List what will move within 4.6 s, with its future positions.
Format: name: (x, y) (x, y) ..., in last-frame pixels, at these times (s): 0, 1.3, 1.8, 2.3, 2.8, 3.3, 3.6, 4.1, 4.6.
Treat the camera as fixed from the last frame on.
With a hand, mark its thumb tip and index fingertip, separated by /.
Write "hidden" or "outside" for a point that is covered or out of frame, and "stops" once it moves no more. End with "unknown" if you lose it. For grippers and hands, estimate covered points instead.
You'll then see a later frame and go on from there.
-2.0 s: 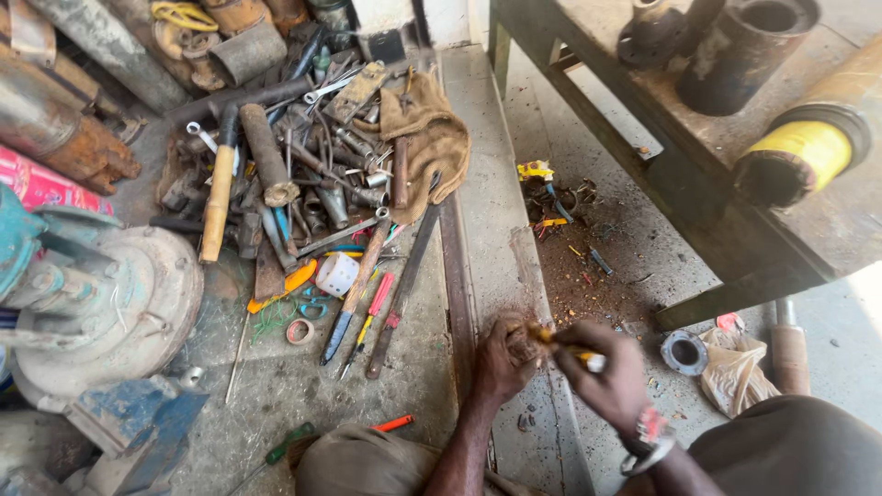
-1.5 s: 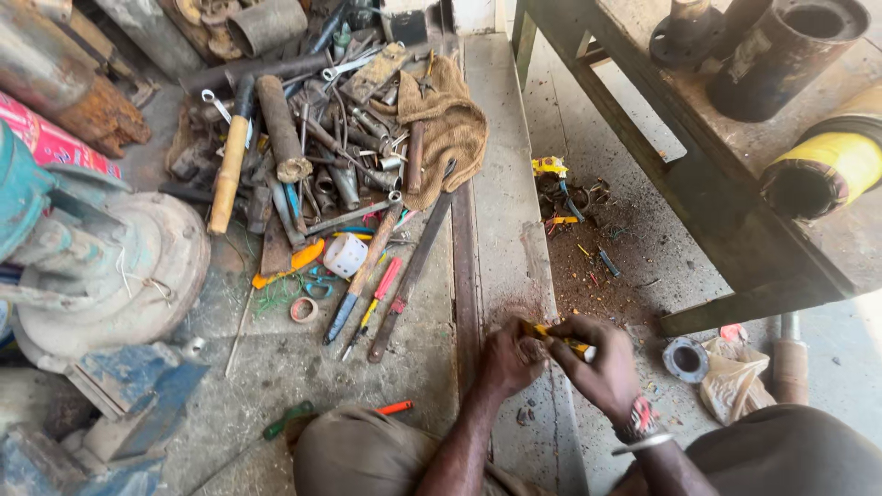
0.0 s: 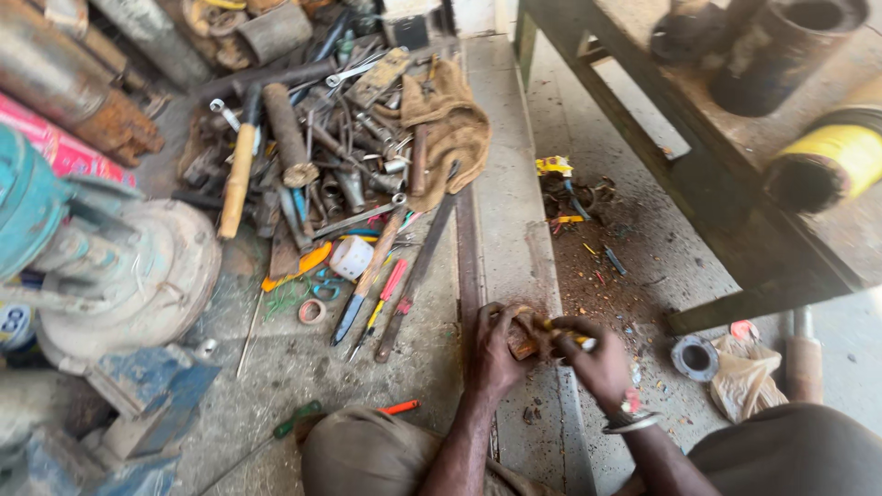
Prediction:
yellow metal chisel: (565, 333) (562, 356) (571, 346) (565, 351) (586, 329) (573, 341) (568, 335) (562, 325) (570, 326)
left hand: (544, 356)/(514, 307) (534, 346)/(495, 304) (536, 348)/(492, 309) (528, 369)/(522, 309) (537, 356)/(521, 302) (538, 353)/(520, 301) (535, 350)/(515, 301) (532, 345)/(515, 298) (540, 352)/(513, 298)
right hand: (558, 336)/(554, 324) (551, 358)/(548, 353) (565, 342)/(562, 337) (562, 348)/(563, 350) (583, 328)/(579, 335) (569, 332)/(568, 335) (558, 328)/(561, 332) (549, 330)/(556, 312) (565, 316)/(567, 308)

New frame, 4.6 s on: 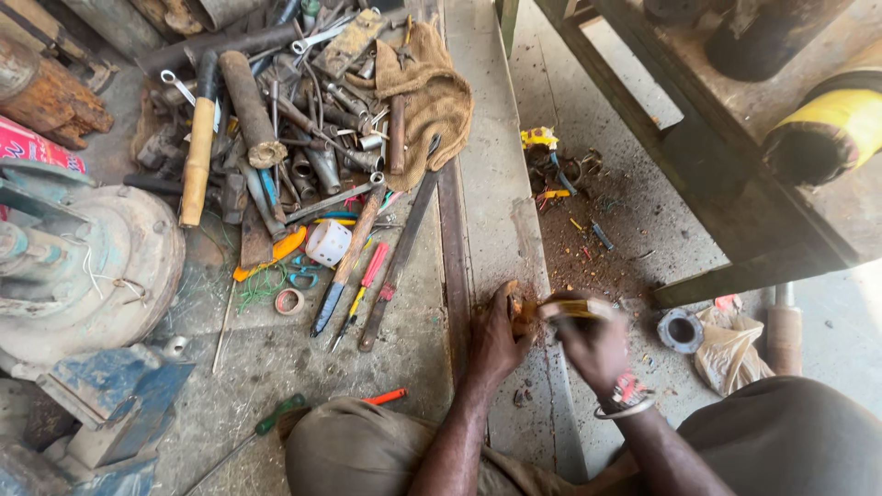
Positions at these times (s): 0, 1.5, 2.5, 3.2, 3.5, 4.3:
right hand: (561, 299)/(562, 290) (555, 308)/(563, 296) (561, 310)/(562, 299) (546, 307)/(546, 291) stops

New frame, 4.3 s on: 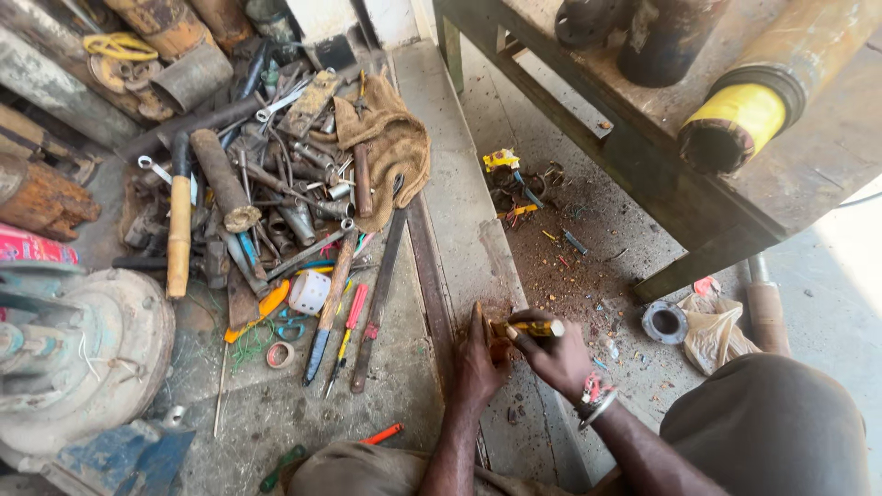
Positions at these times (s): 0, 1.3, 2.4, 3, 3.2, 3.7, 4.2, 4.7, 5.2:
yellow metal chisel: (529, 329) (542, 305) (545, 305) (539, 317) (546, 317) (534, 323) (535, 326) (527, 338) (528, 334)
rusty cylindrical metal part: (498, 340) (492, 331) (497, 335) (497, 334) (501, 342) (481, 330) (483, 332) stops
left hand: (504, 352)/(471, 302) (505, 354)/(462, 305) (505, 356)/(463, 307) (504, 341)/(475, 313) (502, 339)/(474, 304) (499, 333)/(462, 305) stops
right hand: (516, 323)/(516, 312) (521, 318)/(521, 306) (522, 312)/(537, 292) (524, 317)/(528, 309) (531, 314)/(532, 307) (521, 326)/(522, 313) (516, 335)/(513, 317) (507, 344)/(503, 323) (511, 338)/(509, 316)

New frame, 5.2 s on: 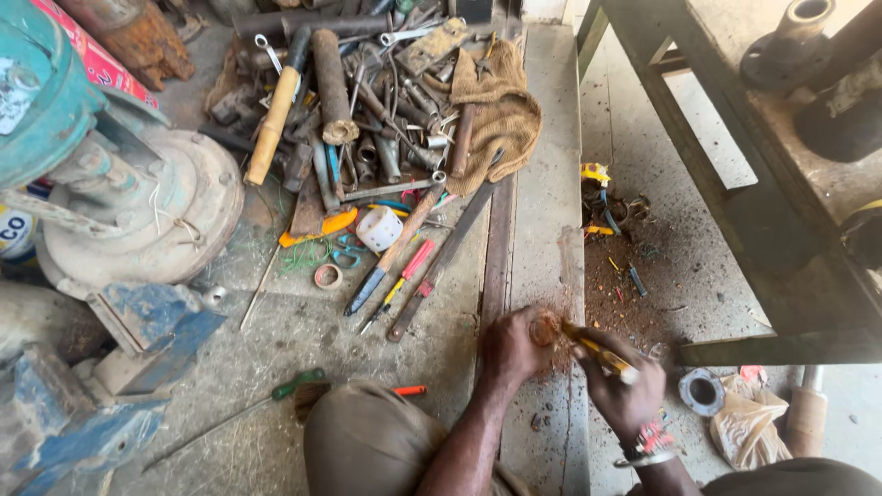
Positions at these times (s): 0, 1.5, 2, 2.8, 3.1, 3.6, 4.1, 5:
yellow metal chisel: (598, 350) (607, 341) (616, 340) (623, 341) (609, 348) (629, 350) (638, 344) (613, 362)
right hand: (578, 347)/(585, 325) (592, 338)/(597, 320) (584, 340)/(590, 318) (590, 339)/(595, 317) (584, 339)/(591, 319) (617, 343)/(607, 334) (622, 336)/(618, 333) (603, 348)/(603, 340)

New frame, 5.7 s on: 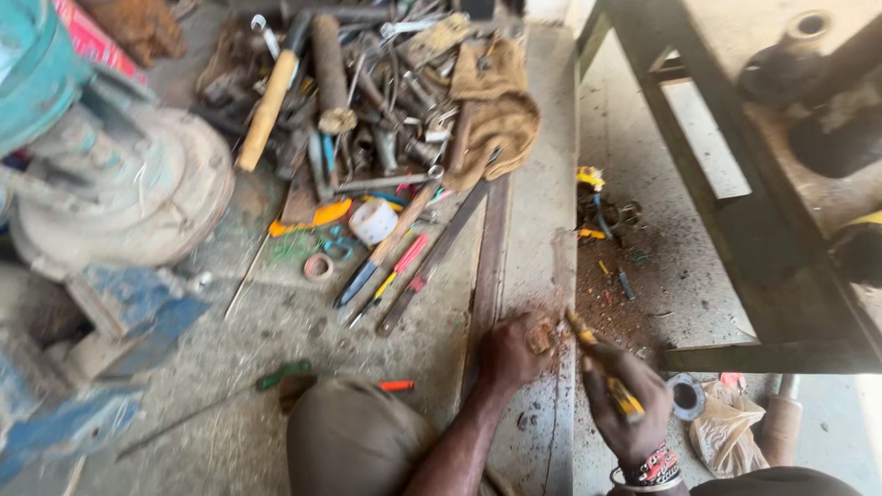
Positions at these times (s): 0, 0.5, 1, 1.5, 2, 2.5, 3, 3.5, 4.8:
yellow metal chisel: (604, 366) (603, 356) (590, 360) (571, 361) (572, 354) (572, 351) (590, 358) (608, 358) (601, 351)
right hand: (581, 356)/(582, 347) (589, 343)/(584, 334) (580, 345)/(577, 334) (568, 353)/(564, 337) (567, 355)/(562, 337) (569, 351)/(564, 333) (586, 344)/(581, 329) (591, 353)/(590, 333) (580, 346)/(578, 325)

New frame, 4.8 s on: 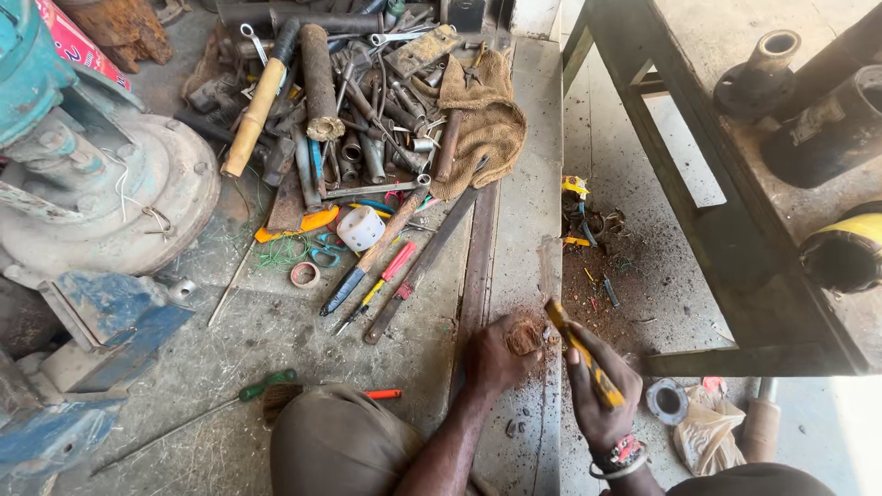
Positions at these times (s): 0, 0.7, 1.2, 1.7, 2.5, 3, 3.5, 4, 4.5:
yellow metal chisel: (584, 354) (623, 362) (637, 361) (594, 356) (604, 386) (604, 396) (630, 392) (638, 397) (642, 410)
rusty cylindrical metal part: (522, 336) (503, 377) (538, 372) (547, 373) (531, 359) (527, 362) (528, 355) (529, 359) (526, 364)
left hand: (535, 353)/(514, 315) (524, 374)/(509, 318) (523, 341)/(524, 335) (528, 330)/(543, 341) (522, 328)/(520, 340) (507, 327)/(507, 344) (514, 327)/(515, 346) (507, 328)/(502, 362) (496, 335)/(496, 364)
right hand: (564, 350)/(561, 330) (604, 345)/(606, 324) (639, 348)/(616, 338) (590, 354)/(579, 341) (620, 387)/(608, 369) (618, 383)/(599, 384) (626, 375)/(607, 378) (631, 379)/(615, 384) (630, 389)/(609, 390)

